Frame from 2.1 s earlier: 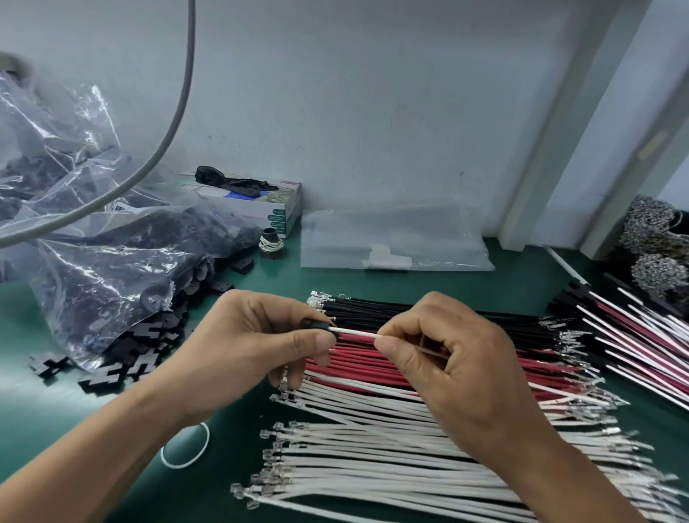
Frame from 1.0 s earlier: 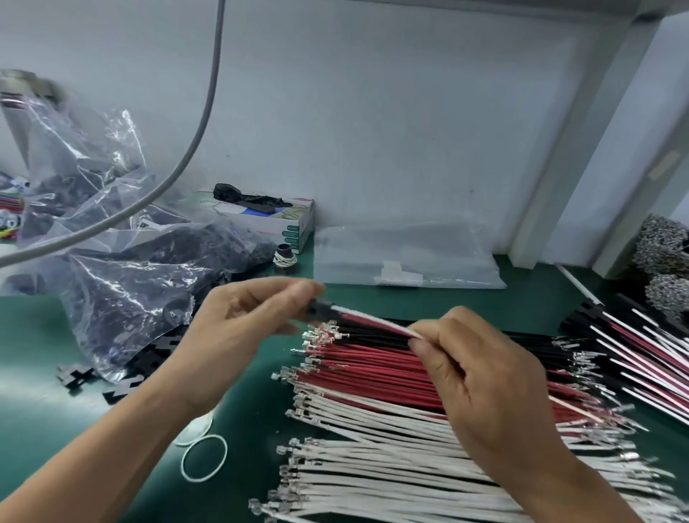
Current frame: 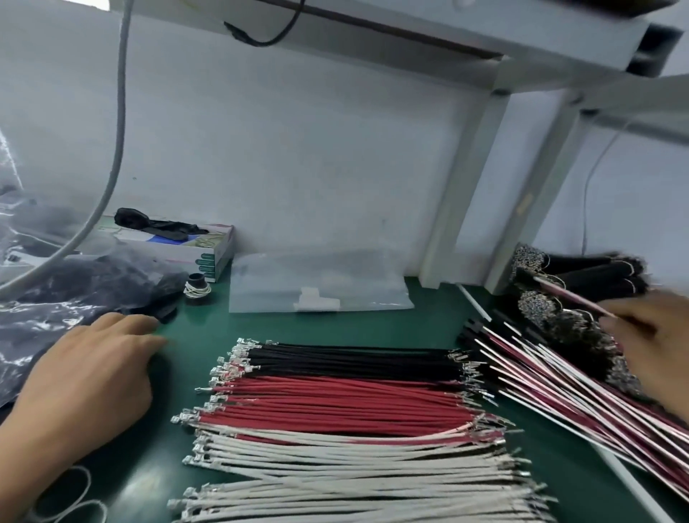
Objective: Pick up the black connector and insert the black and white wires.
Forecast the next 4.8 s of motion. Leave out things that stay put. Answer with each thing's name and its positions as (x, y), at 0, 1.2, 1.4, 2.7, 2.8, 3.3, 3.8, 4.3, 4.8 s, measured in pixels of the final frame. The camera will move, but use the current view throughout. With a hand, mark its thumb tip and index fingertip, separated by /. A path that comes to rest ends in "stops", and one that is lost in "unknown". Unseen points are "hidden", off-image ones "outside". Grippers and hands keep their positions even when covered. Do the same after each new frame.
black connector: hidden (173, 342) (172, 341) (245, 372) (246, 375) (245, 385) (244, 385) (248, 383) (218, 351)
black wire: hidden hidden (382, 331) (371, 384) (367, 387) (340, 394) (334, 399) (331, 394) (327, 356)
left hand: (120, 375)/(154, 358) (183, 354)/(189, 332) (186, 359)/(190, 339) (246, 398)/(252, 367) (248, 400)/(253, 367) (249, 412)/(254, 376) (250, 410)/(254, 374) (253, 402)/(254, 369) (231, 360)/(231, 340)
right hand: (594, 358)/(584, 349) (312, 344)/(312, 349) (321, 318)/(312, 316) (313, 363)/(312, 369) (309, 368)/(307, 375) (293, 377)/(292, 387) (288, 378)/(290, 388) (285, 372)/(290, 383) (292, 385)/(284, 390)

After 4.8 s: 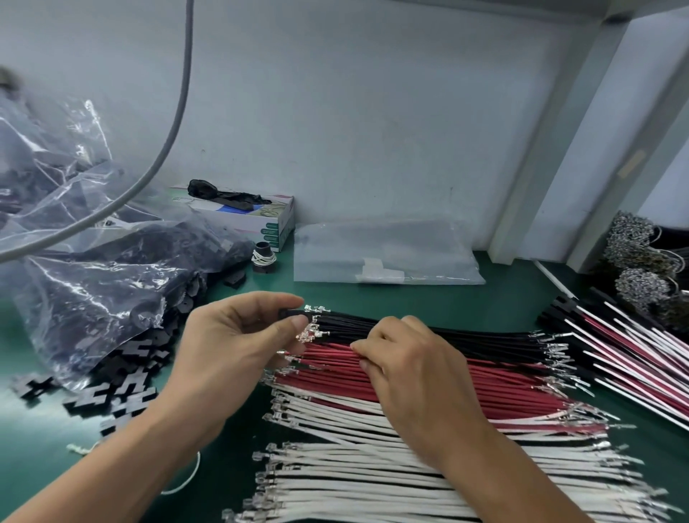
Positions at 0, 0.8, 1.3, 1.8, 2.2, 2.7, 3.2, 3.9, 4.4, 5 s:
black connector: (293, 315) (291, 302) (309, 316) (308, 322) (314, 333) (314, 337) (312, 339) (307, 331) (305, 327) (310, 339)
black wire: (404, 327) (395, 308) hidden hidden hidden hidden hidden hidden hidden hidden
red wire: hidden (443, 354) (444, 347) (443, 354) (451, 359) (443, 367) (447, 371) (430, 366) stops
left hand: (305, 325)/(304, 305) (284, 308)/(288, 293) (307, 312)/(314, 313) (307, 316)/(314, 321) (313, 323)/(319, 333) (325, 356)/(324, 331) (324, 359)/(325, 340) (324, 345)/(317, 330) (317, 346)/(318, 328) (324, 357)/(323, 340)
right hand: (362, 354)/(354, 358) (393, 337)/(374, 325) (383, 327)/(375, 325) (379, 336)/(369, 334) (375, 335)/(369, 342) (370, 344)/(368, 354) (357, 351)/(361, 363) (352, 422)/(344, 416) (379, 345)/(378, 352) (368, 346)/(368, 356)

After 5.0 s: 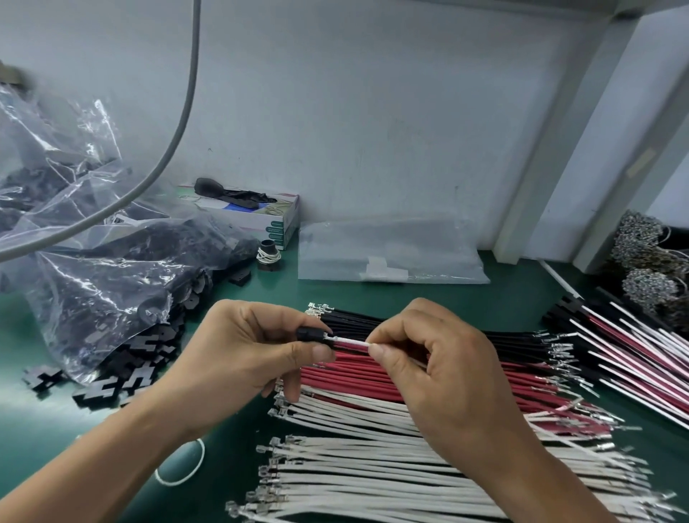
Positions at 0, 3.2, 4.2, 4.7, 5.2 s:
black connector: hidden hidden hidden (251, 286) (299, 316)
black wire: hidden hidden hidden (436, 309) (417, 336)

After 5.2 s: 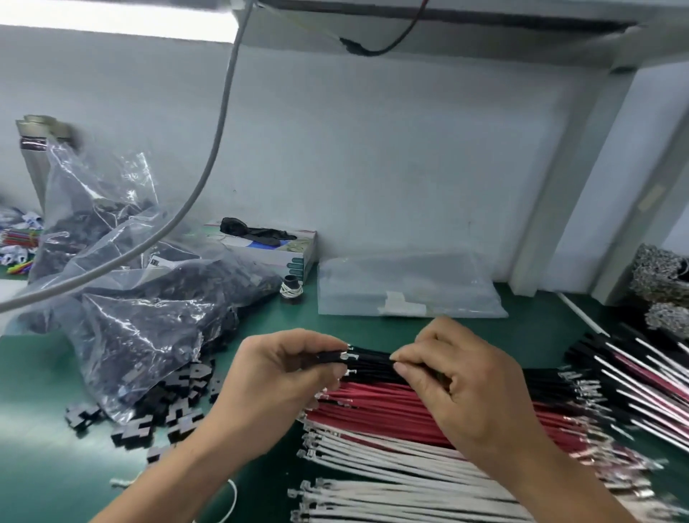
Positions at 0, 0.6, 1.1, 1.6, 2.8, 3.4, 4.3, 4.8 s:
black connector: (326, 357) (334, 373) (341, 378) (344, 372) (328, 351) (333, 362) (334, 372) (338, 368)
black wire: (444, 380) (444, 393) (432, 395) (442, 391) hidden (458, 364) hidden hidden
left hand: (338, 372)/(344, 348) (346, 388)/(354, 367) (357, 394)/(361, 370) (350, 386)/(359, 365) (324, 343)/(338, 346) (330, 351)/(343, 359) (347, 388)/(349, 366) (348, 388)/(346, 363)
right hand: (397, 366)/(394, 367) (400, 377)/(386, 376) (382, 374)/(380, 380) (377, 368)/(383, 371) (394, 369)/(379, 358) (393, 369)/(385, 366) (379, 367)/(382, 379) unknown

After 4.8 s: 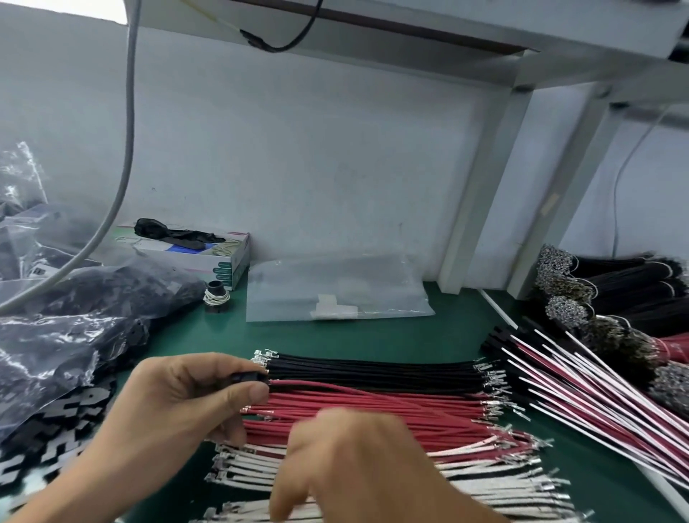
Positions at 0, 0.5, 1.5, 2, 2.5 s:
black connector: (250, 378) (258, 385) (255, 393) (265, 405) (264, 404)
white wire: hidden (348, 518) (410, 436) (402, 432) (399, 451)
left hand: (259, 400)/(261, 373) (268, 407)/(274, 376) (268, 418)/(279, 388) (289, 419)/(288, 399) (279, 423)/(289, 400)

